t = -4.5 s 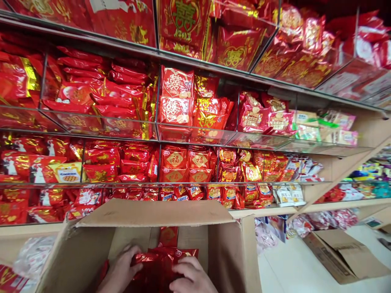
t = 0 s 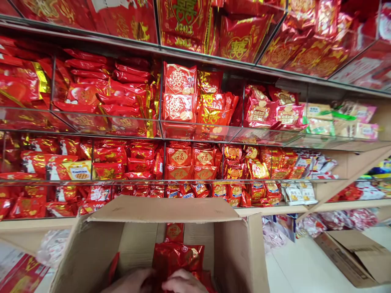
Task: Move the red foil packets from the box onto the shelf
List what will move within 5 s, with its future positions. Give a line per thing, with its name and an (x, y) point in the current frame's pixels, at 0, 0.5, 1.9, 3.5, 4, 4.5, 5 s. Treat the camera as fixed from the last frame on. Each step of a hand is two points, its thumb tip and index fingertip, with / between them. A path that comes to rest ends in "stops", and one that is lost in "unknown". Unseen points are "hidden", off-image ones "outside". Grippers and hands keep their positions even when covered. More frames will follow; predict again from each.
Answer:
red foil packet with gold diamond: hidden hidden (171, 252) (189, 147) (195, 144) hidden hidden
right hand: outside/(155, 286) (178, 285)/(178, 264) (191, 260)/(195, 243) (193, 148)/(199, 147) (189, 142)/(190, 143) (187, 143)/(188, 146) (191, 205)/(186, 196)

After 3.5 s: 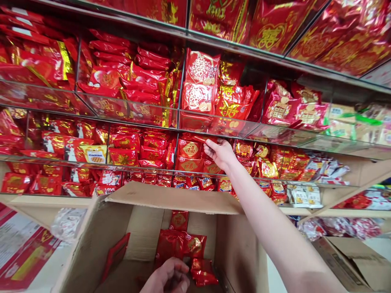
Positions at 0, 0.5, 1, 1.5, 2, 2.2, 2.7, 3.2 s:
red foil packet with gold diamond: (116, 255) (116, 255) (116, 255) (127, 252) (137, 250) (170, 256) (202, 235) (200, 222)
right hand: (206, 140)/(211, 140) (201, 134)/(201, 136) (200, 135)/(199, 138) (202, 194)/(197, 186) (187, 174)/(187, 173) (194, 183)/(189, 185) (203, 214)/(197, 221) (216, 249)/(220, 225)

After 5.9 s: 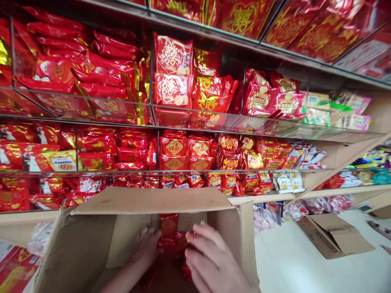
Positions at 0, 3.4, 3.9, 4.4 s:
red foil packet with gold diamond: (169, 225) (169, 225) (163, 234) (154, 249)
right hand: (193, 262)/(184, 256) (202, 143)/(198, 133) (161, 280)/(158, 266) (183, 268)/(177, 263)

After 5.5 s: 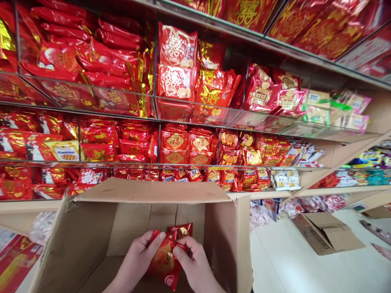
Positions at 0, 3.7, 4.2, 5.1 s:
red foil packet with gold diamond: hidden (160, 244) (159, 250) (159, 258)
right hand: (175, 246)/(174, 249) (186, 138)/(194, 128) (184, 164)/(180, 157) (192, 251)/(187, 247)

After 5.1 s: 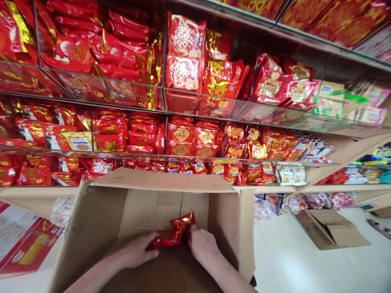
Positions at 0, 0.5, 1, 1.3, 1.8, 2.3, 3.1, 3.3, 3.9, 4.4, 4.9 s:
red foil packet with gold diamond: (166, 239) (183, 231) (185, 229) (190, 228) (187, 206) (185, 207) (213, 129) (207, 126) (208, 122) hidden hidden
left hand: (159, 249)/(163, 235) (173, 219)/(179, 222) (170, 215)/(174, 223) (174, 212)/(178, 221) (179, 210)/(185, 204) (181, 205)/(187, 204) (170, 185)/(170, 175) (169, 189)/(169, 180) (171, 190)/(173, 184) (171, 192)/(175, 187) (172, 193)/(177, 188)
right hand: (196, 235)/(192, 232) (199, 216)/(191, 227) (207, 217)/(199, 227) (216, 214)/(207, 227) (191, 248)/(184, 236) (204, 212)/(199, 200) (217, 133)/(224, 132) (215, 125)/(221, 126) (215, 119)/(217, 117) (193, 129)/(202, 119) (168, 130)/(177, 115)

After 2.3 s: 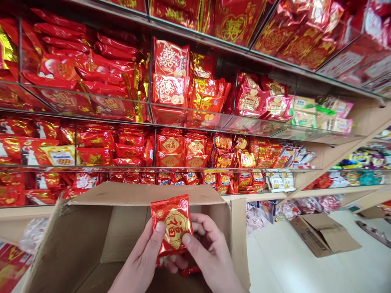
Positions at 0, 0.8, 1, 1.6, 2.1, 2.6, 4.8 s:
red foil packet with gold diamond: (172, 225) (201, 142) (196, 138) (197, 135) hidden hidden hidden
red foil packet with gold diamond: hidden (154, 262) (154, 262) (154, 262) (154, 262) (154, 262) (168, 270)
left hand: (166, 224)/(174, 222) (157, 202)/(158, 190) (156, 206)/(156, 195) (158, 207)/(160, 200) (157, 210)/(162, 203) (159, 210)/(164, 205) unknown
right hand: (190, 230)/(186, 217) (205, 146)/(211, 145) (203, 137)/(209, 139) (203, 132)/(205, 129) (182, 141)/(191, 131) (157, 143)/(166, 128) (165, 262)/(167, 262)

